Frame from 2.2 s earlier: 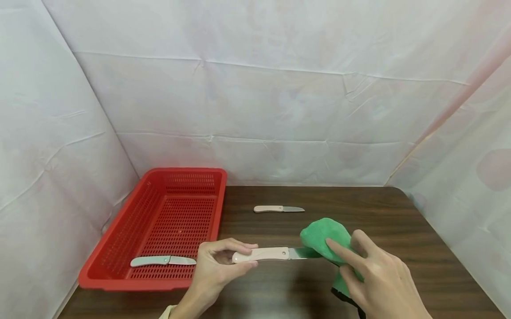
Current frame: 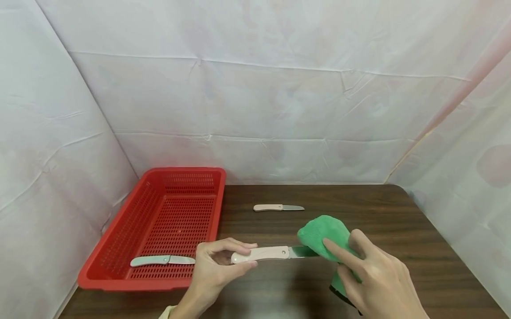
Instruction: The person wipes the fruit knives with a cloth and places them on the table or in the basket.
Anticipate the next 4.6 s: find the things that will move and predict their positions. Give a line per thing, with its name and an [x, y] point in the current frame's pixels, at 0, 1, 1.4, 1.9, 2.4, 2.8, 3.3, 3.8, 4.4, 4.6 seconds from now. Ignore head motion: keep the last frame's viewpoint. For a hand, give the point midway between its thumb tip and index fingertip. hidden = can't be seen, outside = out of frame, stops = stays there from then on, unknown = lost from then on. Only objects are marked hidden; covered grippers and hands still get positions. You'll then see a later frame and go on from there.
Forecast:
green cloth: [328, 239] [325, 246] [331, 246] [337, 244] [341, 244] [338, 236] [312, 240] [317, 245] [328, 247] [328, 245]
left hand: [250, 263] [250, 261] [241, 257] [242, 251] [246, 251] [249, 253] [257, 254] [255, 257] [245, 257] [245, 258]
right hand: [333, 257] [328, 270] [336, 269] [344, 262] [349, 258] [346, 250] [318, 257] [321, 266] [334, 266] [336, 263]

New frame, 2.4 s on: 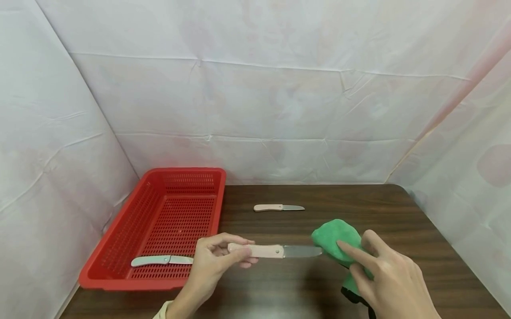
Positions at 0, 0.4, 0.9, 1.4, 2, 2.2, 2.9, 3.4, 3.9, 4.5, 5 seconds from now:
green cloth: [341, 244] [338, 236] [311, 240] [317, 244] [327, 246] [328, 245] [332, 231] [313, 239] [317, 244] [324, 245] [330, 237]
left hand: [246, 251] [249, 253] [257, 253] [254, 257] [245, 256] [245, 258] [250, 259] [259, 256] [251, 257] [242, 258] [246, 259]
right hand: [348, 257] [346, 249] [318, 257] [321, 265] [334, 265] [335, 262] [336, 246] [317, 260] [320, 265] [330, 267] [335, 254]

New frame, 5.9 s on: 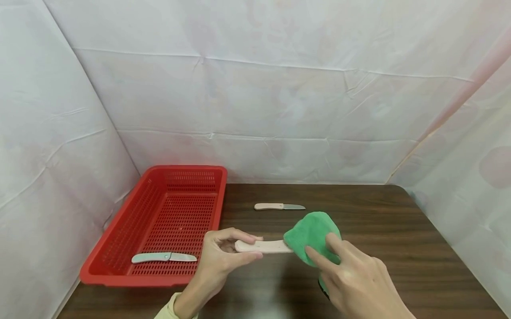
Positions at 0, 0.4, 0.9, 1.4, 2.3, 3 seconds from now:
pink-handled fruit knife: [280, 247] [278, 249] [268, 249] [268, 250] [281, 249] [274, 250]
green cloth: [315, 237] [318, 243] [327, 243] [333, 238] [313, 236] [322, 242]
left hand: [256, 252] [249, 255] [238, 254] [238, 256] [255, 253] [245, 254]
right hand: [317, 262] [323, 265] [332, 265] [337, 256] [320, 255] [326, 266]

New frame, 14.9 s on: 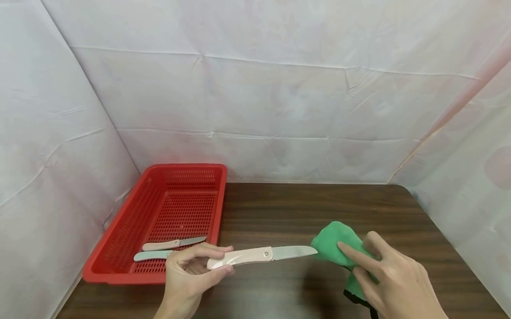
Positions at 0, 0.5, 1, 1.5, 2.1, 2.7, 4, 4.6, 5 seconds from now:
pink-handled fruit knife: [263, 254] [277, 255] [279, 254] [266, 257] [273, 259] [278, 256] [277, 253] [268, 254] [262, 253]
green cloth: [340, 247] [324, 237] [310, 245] [324, 249] [323, 241] [309, 246] [308, 240] [314, 248] [322, 248]
left hand: [225, 268] [241, 265] [243, 265] [228, 269] [237, 270] [242, 264] [242, 261] [231, 263] [226, 262]
right hand: [348, 260] [330, 250] [315, 266] [330, 268] [329, 255] [316, 267] [317, 256] [321, 268] [331, 267]

